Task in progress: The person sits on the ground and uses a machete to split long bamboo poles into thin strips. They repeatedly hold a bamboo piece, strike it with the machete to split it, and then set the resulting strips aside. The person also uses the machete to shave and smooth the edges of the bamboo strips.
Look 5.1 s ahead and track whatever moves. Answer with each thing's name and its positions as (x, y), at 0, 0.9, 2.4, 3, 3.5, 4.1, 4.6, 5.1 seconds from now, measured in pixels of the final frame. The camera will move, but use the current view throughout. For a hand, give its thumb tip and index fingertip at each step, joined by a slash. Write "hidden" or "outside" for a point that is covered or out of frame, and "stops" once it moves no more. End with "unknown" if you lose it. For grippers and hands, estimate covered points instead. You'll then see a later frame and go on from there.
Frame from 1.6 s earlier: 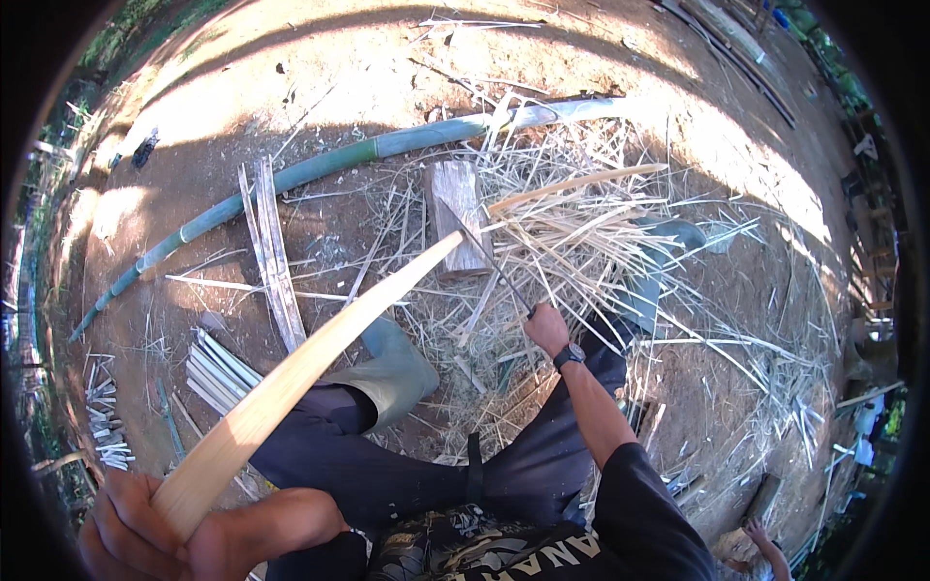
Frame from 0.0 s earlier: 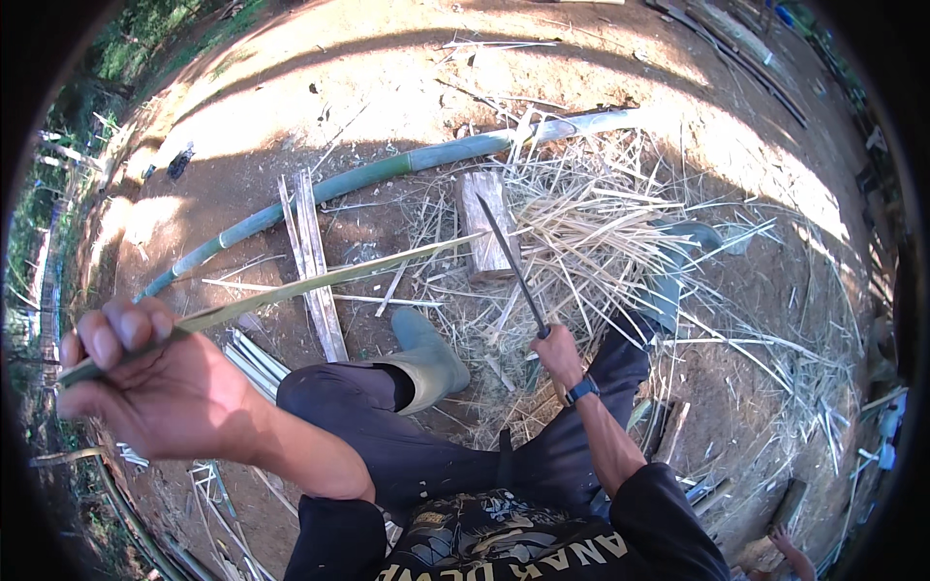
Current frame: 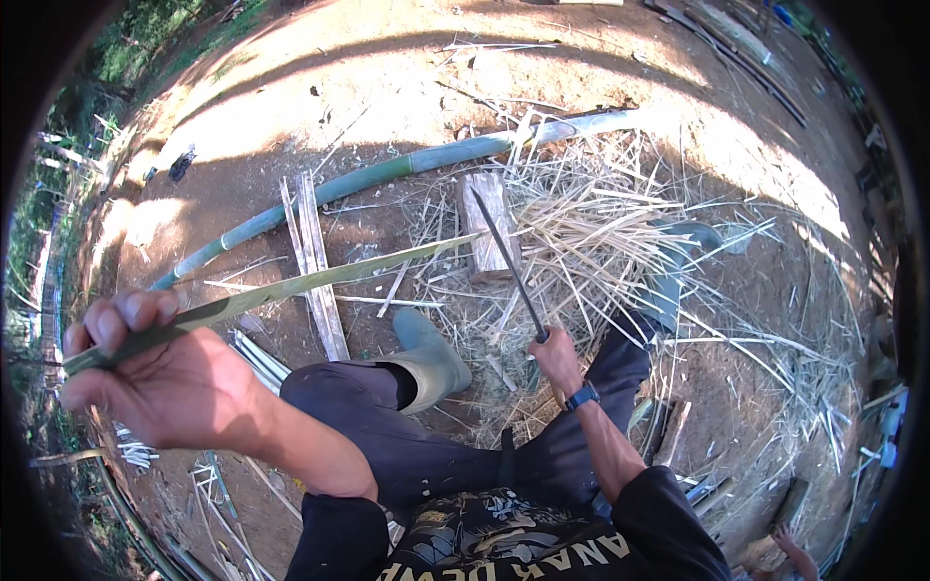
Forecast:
machete with wooden handle: (516, 272) (481, 266) (508, 272) (398, 287) (480, 268) (525, 308) (418, 270) (521, 269)
flat green-backed bamboo strip: (331, 276) (350, 273) (317, 263) (324, 277) (355, 250) (380, 230) (335, 255) (345, 250)
left hand: (75, 407)/(83, 333) (66, 377)/(94, 316) (68, 400)/(79, 317) (75, 425)/(97, 366) unknown
right hand: (534, 343)/(541, 344) (517, 338)/(518, 331) (529, 337)/(532, 337) (485, 353)/(488, 346) (509, 336)/(509, 332) (533, 338)/(535, 338) (481, 333)/(485, 328) (543, 323)/(546, 324)

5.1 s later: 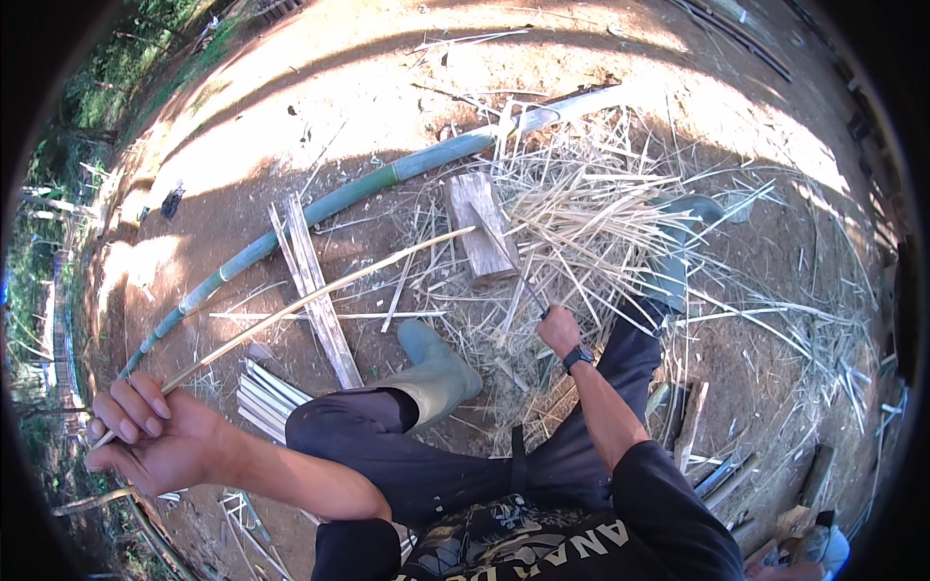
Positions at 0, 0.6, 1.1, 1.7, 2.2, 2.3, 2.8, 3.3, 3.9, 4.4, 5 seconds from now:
machete with wooden handle: (516, 269) (507, 295) (417, 282) (511, 268) (574, 306) (582, 308) (548, 304) (537, 241) (664, 287) (465, 341) (455, 312)
flat green-backed bamboo strip: (317, 295) (315, 304) (277, 318) (262, 437) (562, 437) (566, 436) (521, 414) (394, 306) (233, 335) (268, 404) (265, 422)
left hand: (88, 461)/(113, 434) (90, 475)/(112, 452) (89, 455)/(116, 425) (166, 574)/(157, 522) outside/(626, 578) outside/(633, 576) (302, 206)/(331, 201) (146, 205)/(163, 201) (56, 325)/(73, 312) (136, 458)/(154, 393) (164, 498)/(173, 448)
right hand: (545, 321)/(548, 320) (530, 333)/(532, 330) (481, 349)/(484, 341) (519, 329)/(524, 338) (552, 358)/(543, 354) (557, 363)/(548, 354) (529, 414)/(520, 382) (548, 370)/(549, 344) (642, 384)/(647, 381) (508, 406)/(516, 389) (508, 383)/(510, 370)

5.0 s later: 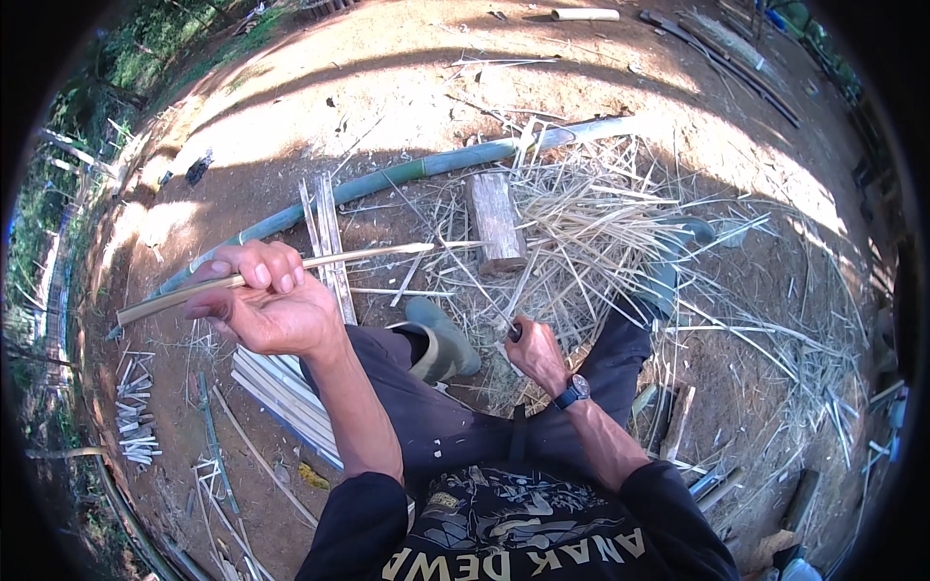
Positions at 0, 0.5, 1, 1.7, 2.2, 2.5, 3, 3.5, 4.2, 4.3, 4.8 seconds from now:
machete with wooden handle: (468, 273) (514, 284) (513, 274) (457, 286) (506, 291) (528, 280) (509, 229) (611, 205) (741, 162) (722, 191) (675, 230)
flat green-backed bamboo strip: (323, 260) (329, 262) (348, 263) (364, 285) (388, 273) (382, 269) (430, 320) (549, 329) (627, 234) (630, 237) (603, 242)
left hand: (187, 316)/(223, 269) (186, 323)/(212, 272) (154, 352)/(222, 284) (170, 388)/(245, 335) (167, 391)/(241, 341) (163, 379)/(233, 335) (301, 460)/(399, 394) (517, 490)/(534, 405) (491, 386)/(506, 379) (487, 384)/(502, 378) (453, 382)/(448, 396)
right hand: (508, 343)/(511, 332) (542, 325)/(545, 322) (539, 334)/(541, 335) (518, 351)/(518, 343) (535, 334)/(540, 330) (551, 325)/(556, 326) (497, 281)/(486, 298) (565, 248)/(559, 256) (707, 255)/(690, 241) (704, 281)/(680, 283) (677, 308)/(676, 326)

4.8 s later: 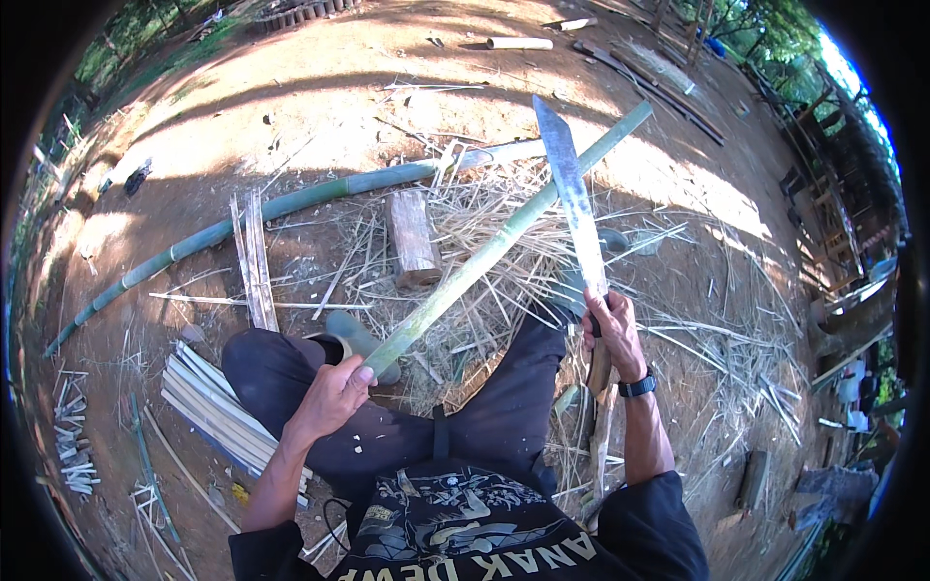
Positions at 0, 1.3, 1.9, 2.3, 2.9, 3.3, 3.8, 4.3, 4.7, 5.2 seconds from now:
machete with wooden handle: (580, 225) (554, 247) (524, 257) (558, 245) (473, 331) (637, 243) (589, 210) (559, 228) (428, 305) (469, 217)
flat green-backed bamboo strip: (509, 235) (508, 238) (506, 240) (509, 237) (506, 237) (510, 234) (500, 208) (475, 216) (451, 235) (469, 225)
left hand: (371, 367)/(367, 387) (356, 368)/(342, 377) (352, 375)/(350, 401) (353, 373)/(353, 399) (360, 369)/(363, 397) (369, 378)/(366, 393) (412, 376)/(402, 363) (454, 361)/(452, 355) (449, 333)/(454, 332) (447, 347)/(456, 335)
right hand: (585, 294)/(586, 313) (566, 318)/(570, 339) (566, 327)/(572, 344) (581, 320)/(579, 339) (544, 370)/(551, 364) (614, 295)/(611, 306) (589, 296)/(589, 293) (538, 301)/(533, 310) (526, 330)/(517, 306) (540, 283)/(537, 265)

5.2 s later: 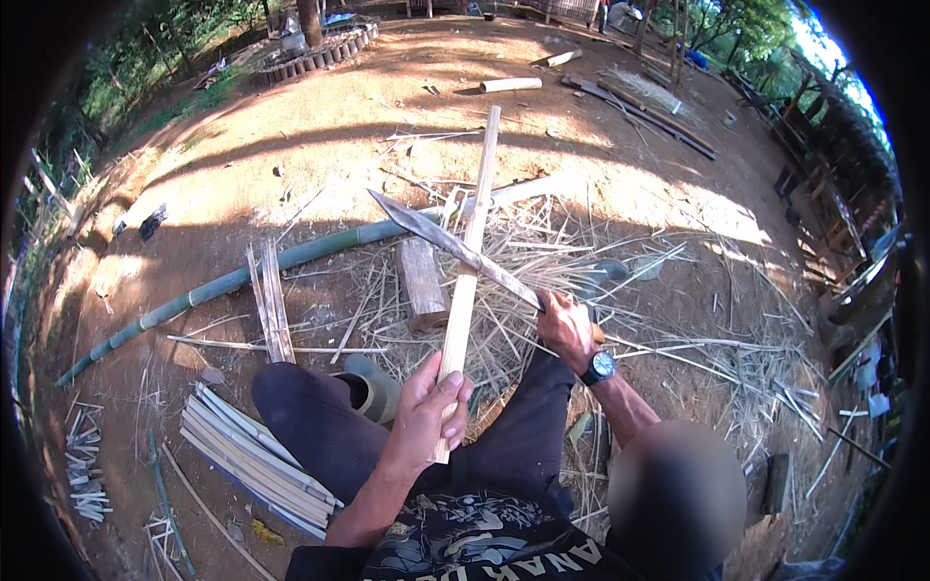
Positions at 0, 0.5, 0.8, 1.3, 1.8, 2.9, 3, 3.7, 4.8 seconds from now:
machete with wooden handle: (472, 259) (503, 234) (517, 231) (544, 218) (567, 234) (500, 217) (502, 222) (470, 270) (535, 209)
flat green-backed bamboo strip: (469, 264) (479, 268) (487, 256) (488, 252) (462, 283) (449, 312) (449, 314) (454, 313) (475, 304)
left hand: (457, 372)/(465, 362) (458, 389)/(467, 371) (463, 386)/(472, 363) (511, 382)/(515, 382) (378, 233)/(391, 215) (446, 303)/(461, 311) (446, 305)/(460, 313) (427, 359)/(454, 361) (436, 371)/(466, 368)
right hand: (542, 314)/(537, 297) (556, 287)/(558, 281) (560, 297)/(562, 293) (503, 305)/(503, 306) (560, 322)/(532, 327) (471, 275)/(473, 296) (472, 275)/(473, 295) (544, 321)/(544, 303) (576, 287)/(575, 279)

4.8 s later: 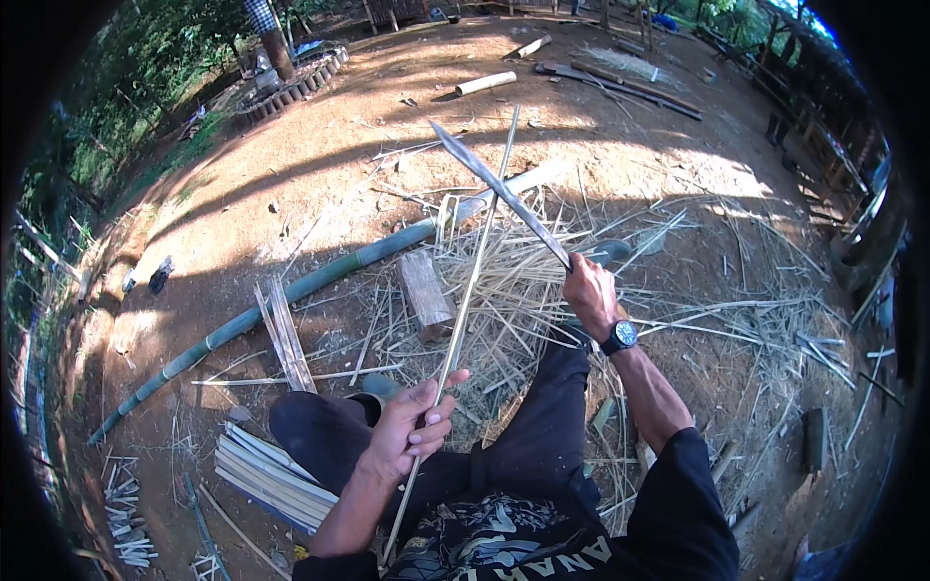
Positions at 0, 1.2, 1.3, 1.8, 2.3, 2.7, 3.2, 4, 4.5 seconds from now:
machete with wooden handle: (516, 206) (528, 224) (569, 186) (555, 216) (495, 290) (503, 265) (524, 225) (549, 230) (606, 148)
flat green-backed bamboo strip: (462, 312) (480, 311) (487, 308) (473, 291) (464, 306) (461, 295) (475, 287) (488, 279) (486, 291)
left hand: (432, 382)/(463, 375) (444, 410)/(458, 408) (441, 422)/(454, 422) (441, 388)/(449, 394) (434, 400)/(449, 399) (430, 397)/(446, 399) (429, 410)/(446, 410) (434, 411)/(438, 418) (424, 430)/(430, 438)
right hand: (570, 277)/(568, 269) (597, 261)/(593, 254) (614, 238)/(614, 239) (595, 276)/(606, 289) (564, 310)/(592, 294) (565, 306)/(595, 289) (583, 271)/(611, 264) (606, 280)/(634, 276) (637, 212)/(654, 232)

